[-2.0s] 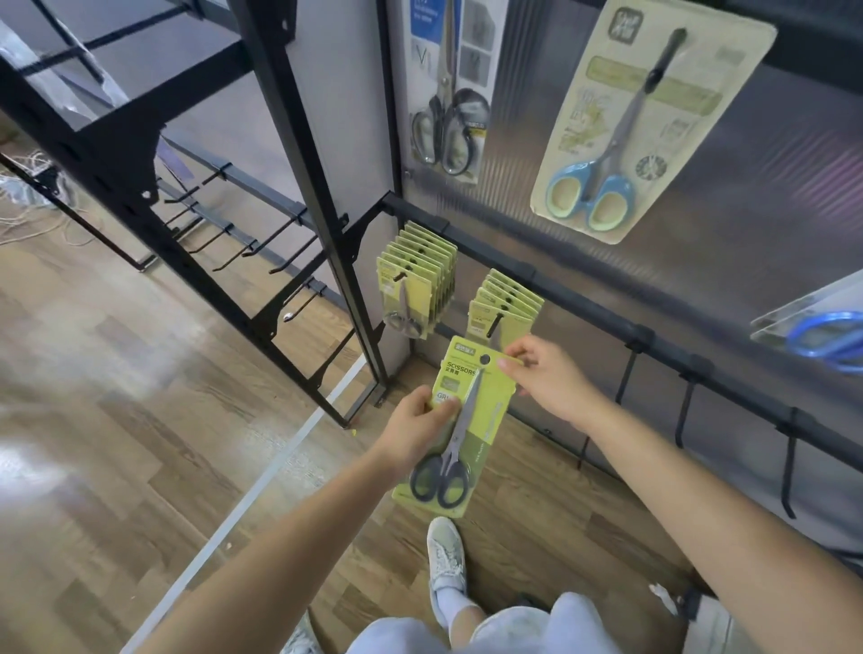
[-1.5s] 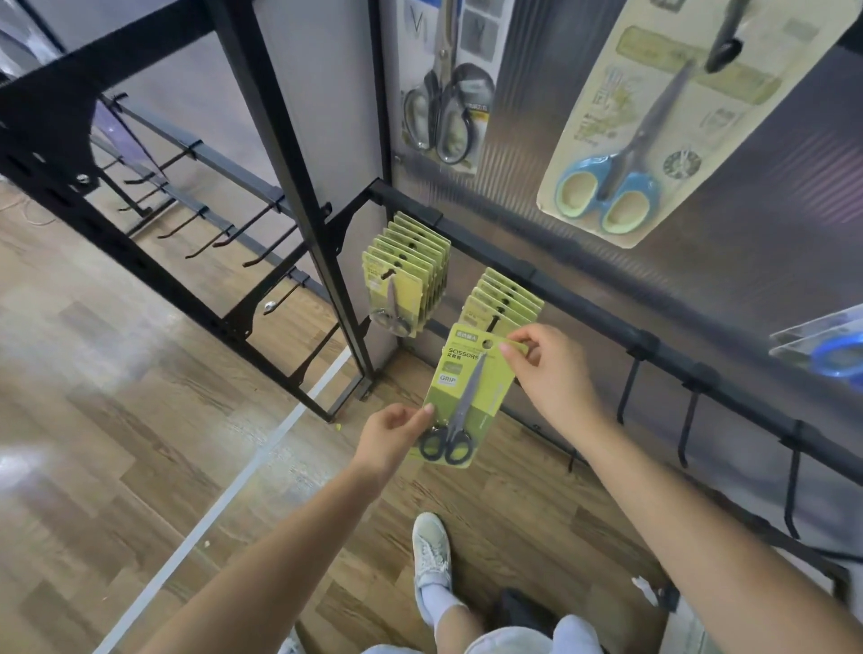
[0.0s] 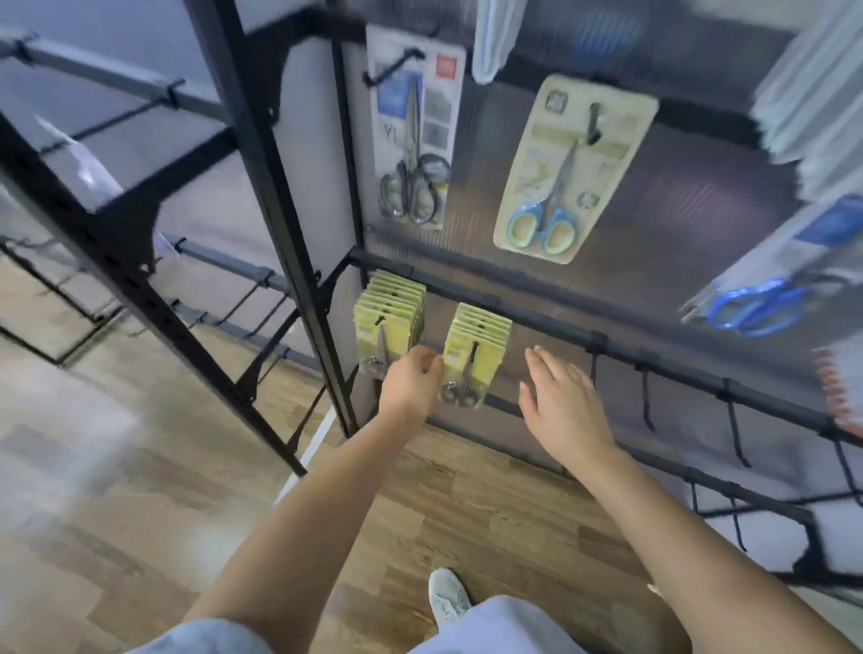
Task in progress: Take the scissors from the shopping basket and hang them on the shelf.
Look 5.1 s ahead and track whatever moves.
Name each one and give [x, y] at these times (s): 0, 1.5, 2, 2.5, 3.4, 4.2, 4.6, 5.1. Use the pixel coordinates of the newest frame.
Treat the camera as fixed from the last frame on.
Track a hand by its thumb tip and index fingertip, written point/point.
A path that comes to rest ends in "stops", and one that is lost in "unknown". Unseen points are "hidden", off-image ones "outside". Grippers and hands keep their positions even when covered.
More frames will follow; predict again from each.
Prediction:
left hand: [438, 354]/[432, 350] outside outside outside outside outside outside outside
right hand: [521, 378]/[524, 340] outside outside outside outside outside outside outside

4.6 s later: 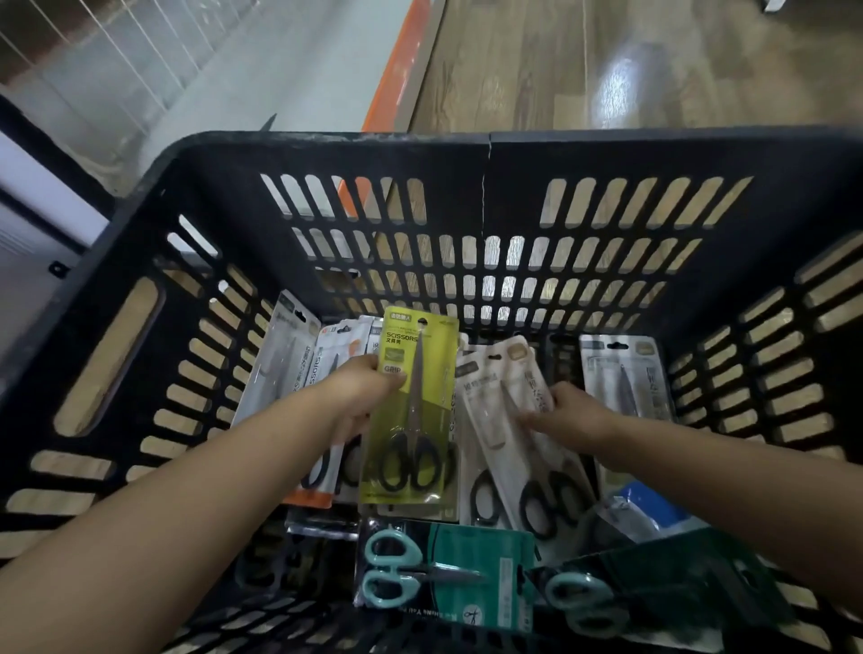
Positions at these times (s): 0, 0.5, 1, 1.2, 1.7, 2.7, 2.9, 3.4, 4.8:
green scissors pack: [411, 407] [407, 310] [392, 266] [400, 276] [226, 90] hidden hidden hidden hidden
white scissors pack: [526, 445] [556, 342] [572, 269] [559, 296] [574, 137] hidden hidden hidden hidden
left hand: [403, 374]/[408, 371] [394, 263]/[409, 271] [373, 230]/[391, 233] [382, 242]/[397, 246] outside/[219, 12] unknown
right hand: [512, 409]/[529, 409] [567, 289]/[549, 301] [597, 222]/[569, 233] [577, 261]/[555, 274] [580, 51]/[560, 105] unknown

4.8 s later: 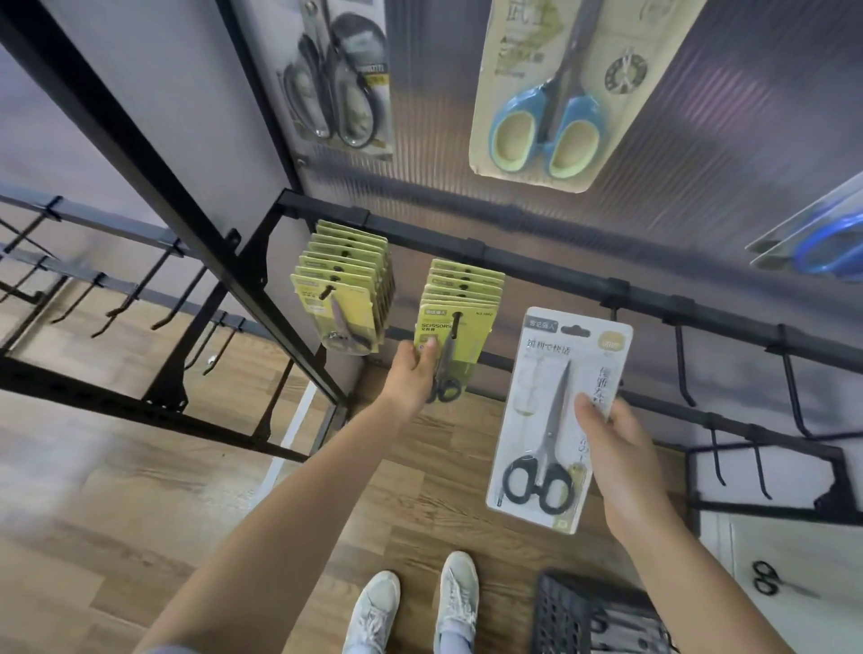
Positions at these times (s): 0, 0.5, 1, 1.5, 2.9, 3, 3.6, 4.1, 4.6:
white scissors pack: [558, 418] [581, 432] [563, 506] [563, 459] [570, 327] stops
left hand: [433, 336]/[430, 350] [482, 398]/[473, 401] [549, 531]/[552, 537] [554, 475]/[554, 477] [558, 362]/[538, 343] [554, 378]/[534, 354] outside unknown
right hand: [578, 394]/[569, 387] [620, 413]/[608, 411] [648, 490]/[644, 481] [648, 393]/[658, 392] [634, 374]/[661, 323] [638, 419]/[670, 374] unknown

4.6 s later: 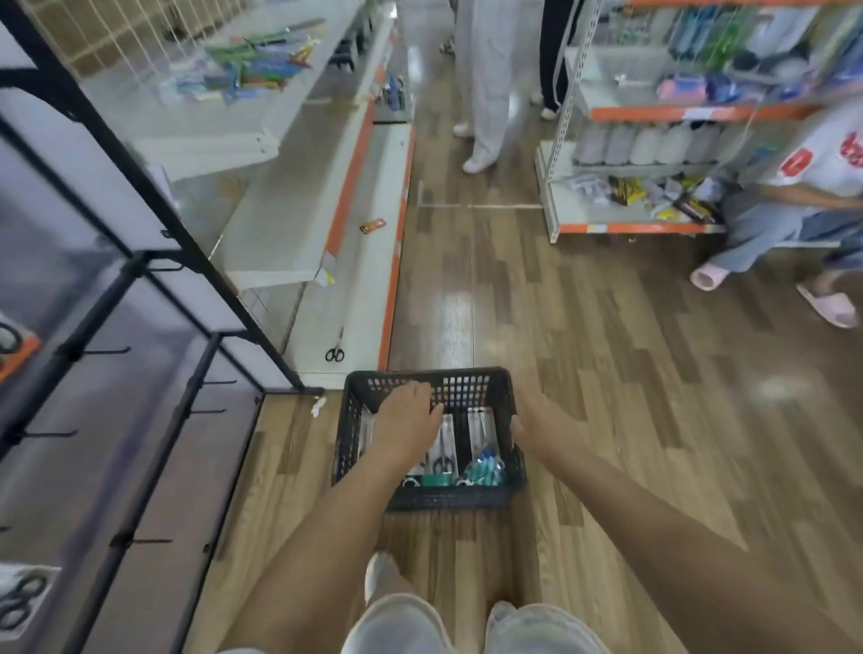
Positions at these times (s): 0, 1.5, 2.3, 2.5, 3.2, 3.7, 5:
white scissors pack: hidden [438, 445] [439, 449] [438, 449] [445, 427] [410, 333] outside
white scissors pack: hidden [415, 440] [417, 445] [416, 445] [415, 430] [361, 359] outside
left hand: [440, 394]/[426, 380] [420, 447]/[407, 430] [418, 440]/[407, 426] [413, 433]/[407, 423] [411, 420]/[410, 420] [353, 339]/[354, 346] outside
right hand: [513, 414]/[511, 398] [442, 429]/[448, 416] [434, 442]/[452, 428] [433, 439]/[450, 433] [453, 417]/[457, 418] [420, 317]/[422, 320] [52, 591]/[62, 590]

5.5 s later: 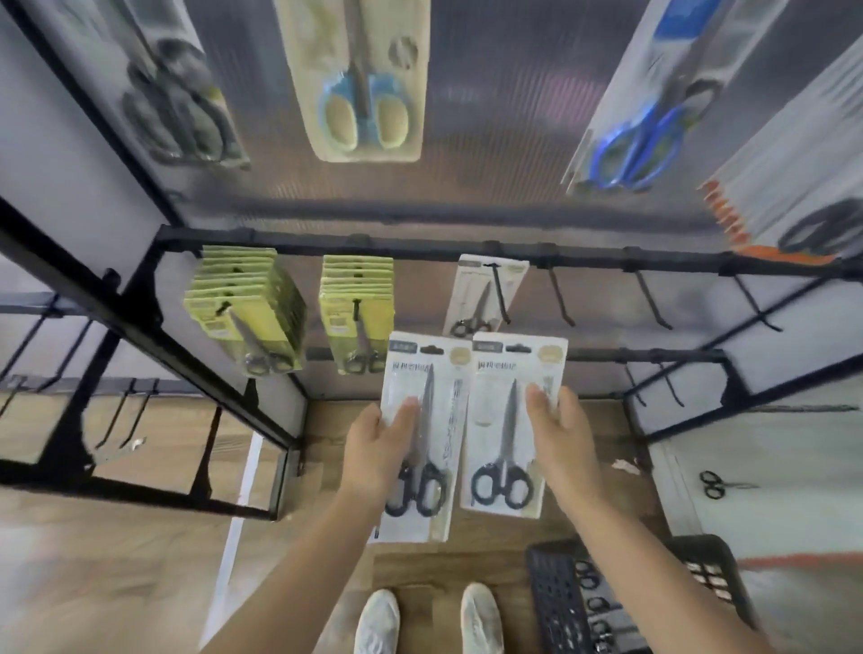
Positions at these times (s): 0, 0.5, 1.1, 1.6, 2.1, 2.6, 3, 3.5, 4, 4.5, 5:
white scissors pack: [512, 425] [502, 373] [501, 352] [505, 351] [500, 348] [491, 306] [491, 297] [493, 304] stops
white scissors pack: [419, 438] [423, 406] [420, 405] [423, 407] [418, 407] [422, 401] [430, 396] [504, 397] [500, 386] [489, 361] [482, 314]
left hand: [410, 397]/[403, 428] [414, 384]/[407, 410] [416, 380]/[413, 396] [417, 383]/[417, 393] [413, 384]/[415, 398] [416, 379]/[417, 392] [426, 376]/[425, 388] [495, 394]/[479, 411] [474, 410]/[474, 410] [463, 379]/[463, 382] [459, 332]/[462, 337]
right hand: [531, 384]/[527, 388] [517, 353]/[515, 361] [512, 338]/[512, 342] [514, 335]/[517, 342] [511, 330]/[514, 341] [503, 292]/[502, 298] [502, 312]/[518, 288] [525, 353]/[520, 350] [522, 324]/[516, 325] [520, 309]/[511, 305] [527, 308]/[519, 267]

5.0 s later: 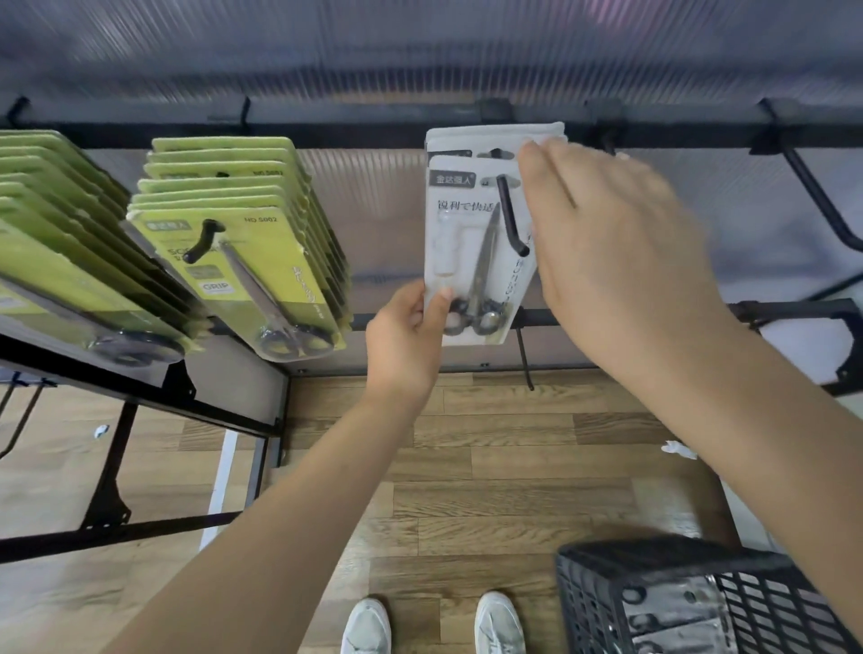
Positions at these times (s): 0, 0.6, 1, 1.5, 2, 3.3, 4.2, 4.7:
left hand: [443, 285]/[449, 292] [434, 273]/[411, 225] unknown
right hand: [563, 232]/[548, 146] [610, 280]/[612, 175] unknown

